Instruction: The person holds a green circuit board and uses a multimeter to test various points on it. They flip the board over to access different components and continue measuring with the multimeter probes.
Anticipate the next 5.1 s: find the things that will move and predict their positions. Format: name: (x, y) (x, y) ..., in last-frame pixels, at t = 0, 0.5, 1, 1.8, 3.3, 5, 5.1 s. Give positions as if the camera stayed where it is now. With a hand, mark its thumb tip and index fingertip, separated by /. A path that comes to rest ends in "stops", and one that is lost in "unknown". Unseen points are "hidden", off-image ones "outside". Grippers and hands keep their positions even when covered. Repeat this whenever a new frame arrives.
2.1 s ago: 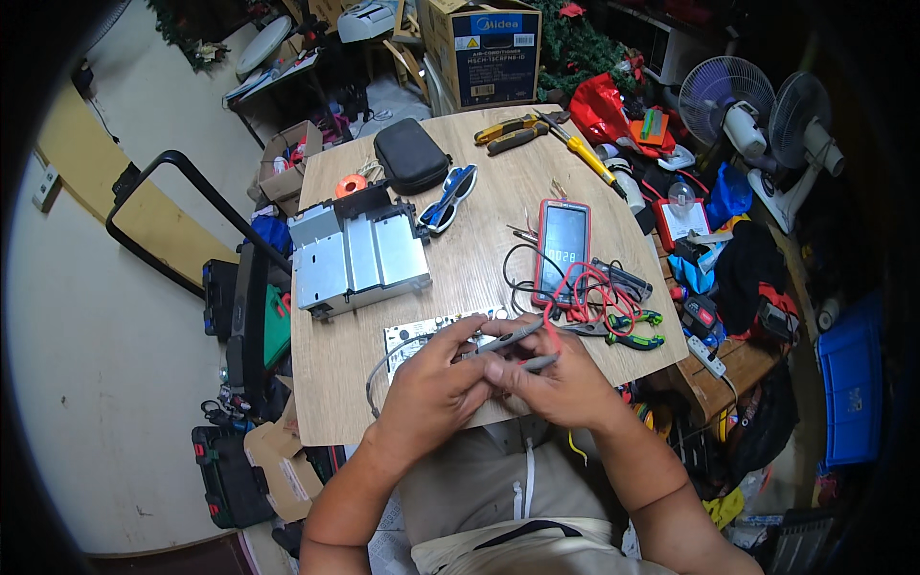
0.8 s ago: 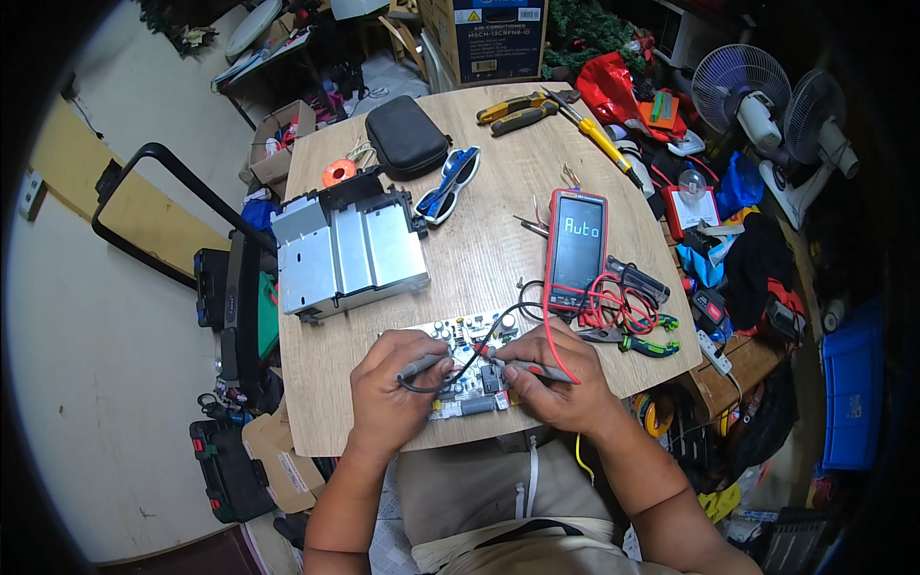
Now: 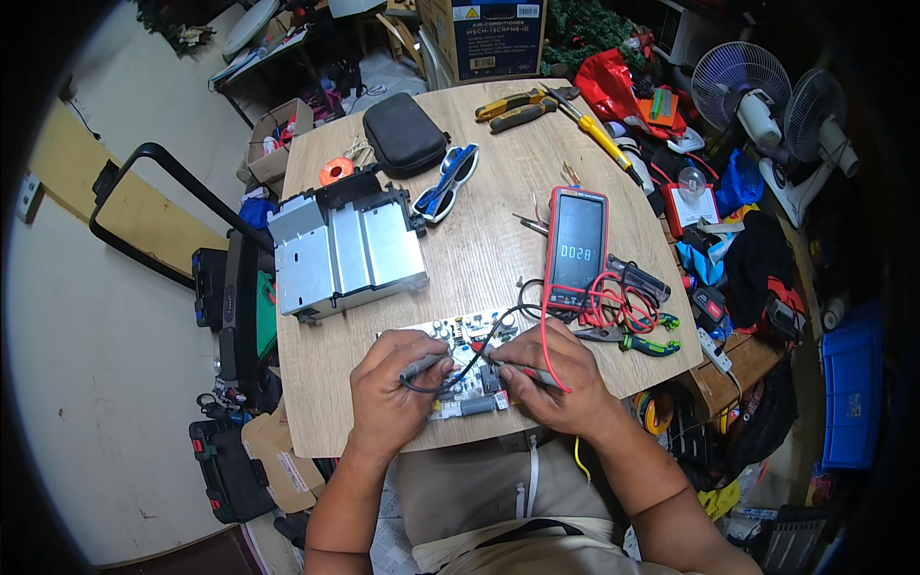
gray probe with red tip and lead: (520, 367) (520, 366) (520, 366) (520, 366) (557, 368) (570, 341) (573, 339)
gray probe with black tip and lead: (425, 362) (425, 363) (425, 363) (426, 363) (539, 379) (526, 340) (474, 336)
left hand: (449, 362)/(443, 346) (449, 363)/(443, 347) (451, 362)/(443, 348) (448, 363)/(443, 346) (506, 416)/(508, 393) (499, 374)/(499, 345) (479, 353)/(476, 330)
right hand: (511, 376)/(501, 356) (510, 375)/(501, 357) (512, 374)/(501, 356) (510, 374)/(503, 355) (533, 390)/(529, 363) (562, 354)/(546, 333) (562, 351)/(543, 330)

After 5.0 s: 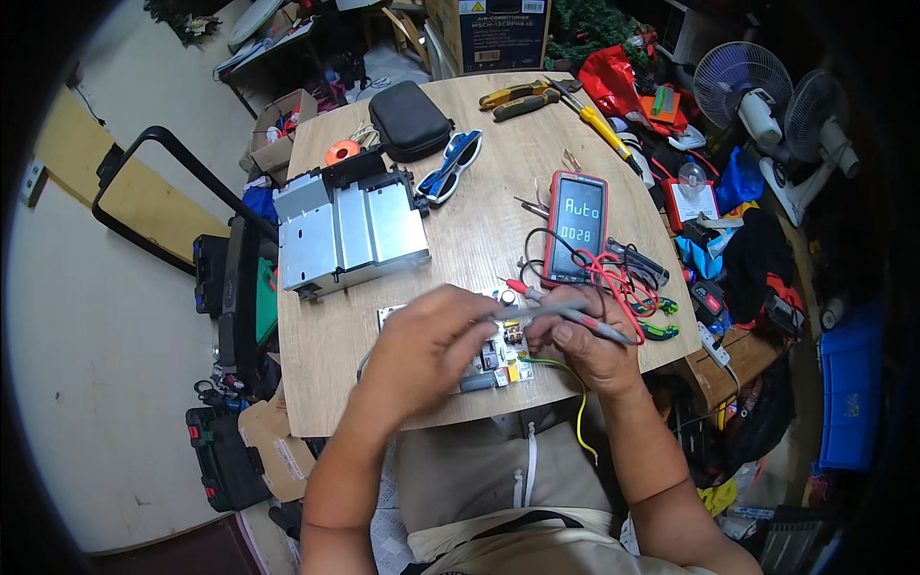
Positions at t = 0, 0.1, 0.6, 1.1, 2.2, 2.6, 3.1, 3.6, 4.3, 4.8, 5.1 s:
green and white circuit board: (454, 348) (454, 348) (454, 348) (454, 348) (454, 348) (454, 348) (454, 339) (412, 336) (422, 329) stops
gray probe with red tip and lead: (569, 313) (573, 312) (574, 335) (567, 322) (568, 313) (567, 314) (595, 297) (616, 277) (586, 321) stops
gray probe with black tip and lead: (526, 312) (475, 307) (426, 248) (525, 314) (539, 307) (537, 305) (565, 294) (596, 276) (557, 318) stops
left hand: (499, 345)/(499, 317) (479, 324)/(476, 302) (436, 265)/(439, 257) (483, 324)/(487, 305) (475, 311)/(479, 308) (474, 308)/(477, 304) (467, 398)/(491, 314) (406, 387)/(441, 296) (380, 272)/(434, 273) (385, 272)/(438, 280) (384, 270)/(430, 282)
right hand: (562, 325)/(546, 306) (561, 322)/(543, 303) (567, 332)/(551, 334) (545, 348)/(542, 310) (564, 314)/(549, 294) (559, 315)/(547, 294) (602, 291)/(581, 279) (643, 290)/(622, 272) (581, 344)/(570, 310) (574, 343)/(560, 308) (578, 337)/(562, 309)

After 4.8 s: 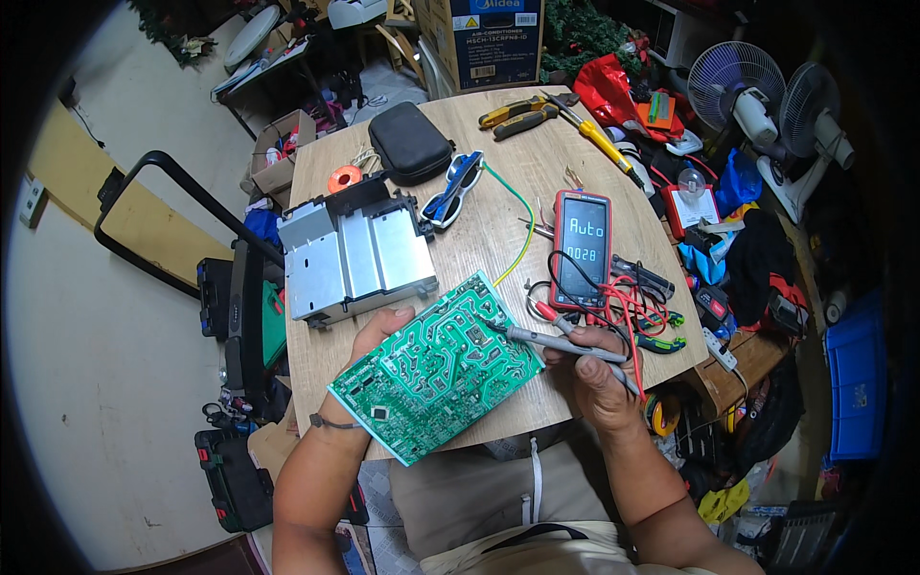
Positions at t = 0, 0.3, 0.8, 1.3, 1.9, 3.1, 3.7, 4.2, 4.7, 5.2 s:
green and white circuit board: (436, 368) (435, 365) (435, 364) (435, 362) (446, 367) (481, 346) (468, 333) (463, 330) (466, 333) (405, 341)
gray probe with red tip and lead: (591, 348) (592, 349) (598, 343) (598, 342) (600, 338) (602, 330) stops
gray probe with black tip and lead: (561, 345) (562, 347) (567, 346) (569, 343) (574, 340) (591, 339) (584, 331) stops
left hand: (393, 303)/(446, 310) (391, 301)/(438, 312) (393, 301)/(438, 312) (386, 303)/(448, 301) (410, 391)/(456, 288) (485, 412)/(474, 327) (483, 390)/(483, 325) (486, 390)/(483, 325) (480, 398)/(463, 306) (315, 317)/(394, 274)
right hand: (584, 368)/(569, 333) (587, 362)/(570, 334) (603, 351)/(579, 331) (606, 346)/(582, 328) (617, 344)/(589, 324) (633, 330)/(605, 319) (632, 323)/(604, 312) (633, 319)/(605, 311) (623, 323)/(601, 312) (622, 325)/(599, 317)

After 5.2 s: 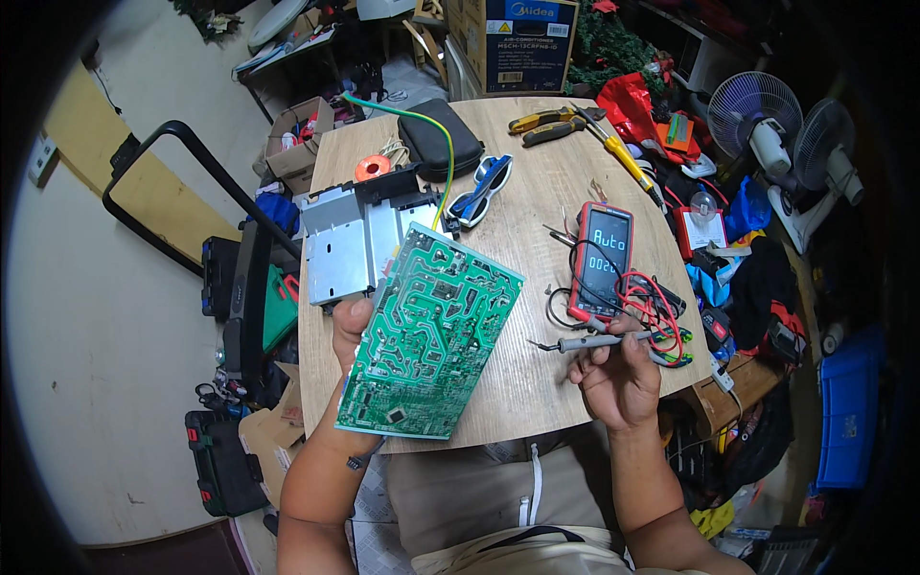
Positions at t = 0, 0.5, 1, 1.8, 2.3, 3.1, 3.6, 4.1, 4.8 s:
green and white circuit board: (428, 335) (431, 336) (430, 338) (436, 341) (440, 347) (445, 359) (447, 363) (451, 364) (464, 376)
left hand: (339, 303)/(423, 266) (343, 298)/(428, 273) (351, 285)/(425, 269) (372, 277)/(441, 276) (394, 277)/(451, 281) (405, 285)/(458, 292) (408, 284)/(466, 293) (404, 291)/(469, 298) (447, 377)/(502, 324)
right hand: (637, 336)/(616, 327) (636, 338)/(616, 329) (634, 342)/(615, 333) (637, 353)/(621, 326) (637, 358)/(620, 327) (633, 355)/(613, 327) (634, 356)/(612, 331) (632, 356)/(610, 330) (640, 350)/(615, 329)

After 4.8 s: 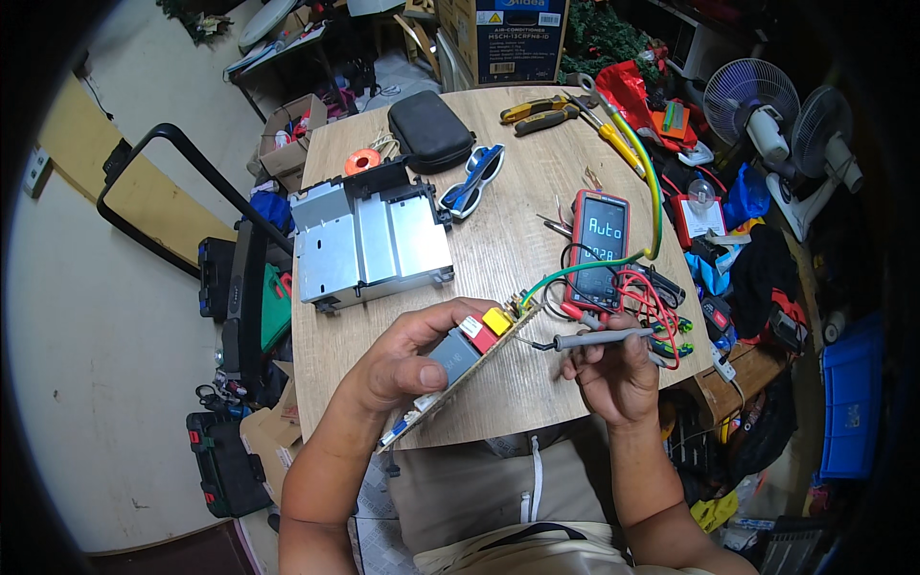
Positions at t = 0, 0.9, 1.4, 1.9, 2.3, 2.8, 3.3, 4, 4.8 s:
green and white circuit board: (457, 371) (455, 368) (463, 370) (482, 365) (491, 349) (502, 338) (505, 331) (464, 371) (454, 376)
gray probe with red tip and lead: (612, 333) (612, 334) (614, 332) (613, 331) (610, 336) (601, 362) (598, 364) (585, 368) (593, 375)
gray probe with black tip and lead: (597, 338) (598, 340) (599, 342) (602, 352) (598, 362) (571, 373) (575, 368) (568, 379) (580, 390)
left hand: (437, 373)/(496, 317) (447, 375)/(497, 322) (460, 386)/(487, 323) (481, 409)/(482, 329) (504, 408)/(492, 325) (512, 403)/(502, 331) (512, 401)/(504, 334) (452, 333)/(486, 354) (424, 303)/(474, 325)
right hand: (639, 341)/(613, 319) (642, 343)/(616, 321) (646, 334)/(616, 321) (651, 330)/(619, 327) (647, 329)/(612, 339) (594, 366)/(571, 358) (584, 371)/(559, 356) (593, 378)/(562, 368) (613, 374)/(575, 376)

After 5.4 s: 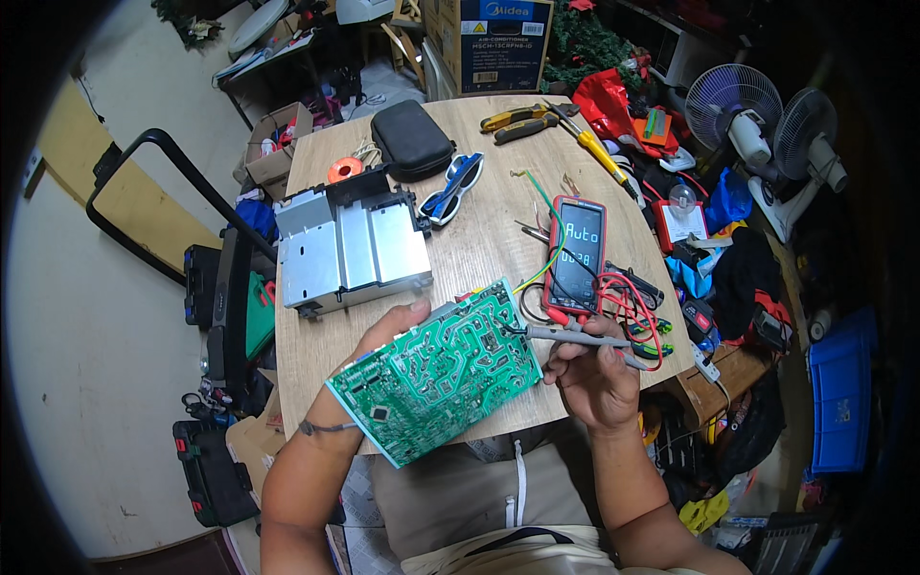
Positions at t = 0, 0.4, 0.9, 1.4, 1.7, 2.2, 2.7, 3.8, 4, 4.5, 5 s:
green and white circuit board: (436, 372) (440, 360) (443, 363) (447, 370) (457, 373) (454, 369) (447, 331) (440, 322) stops
left hand: (414, 297)/(463, 324) (419, 313)/(470, 332) (437, 346)/(473, 337) (439, 327)/(472, 345) (453, 341)/(475, 348) (457, 356)/(466, 336) (472, 367)/(424, 310) unknown

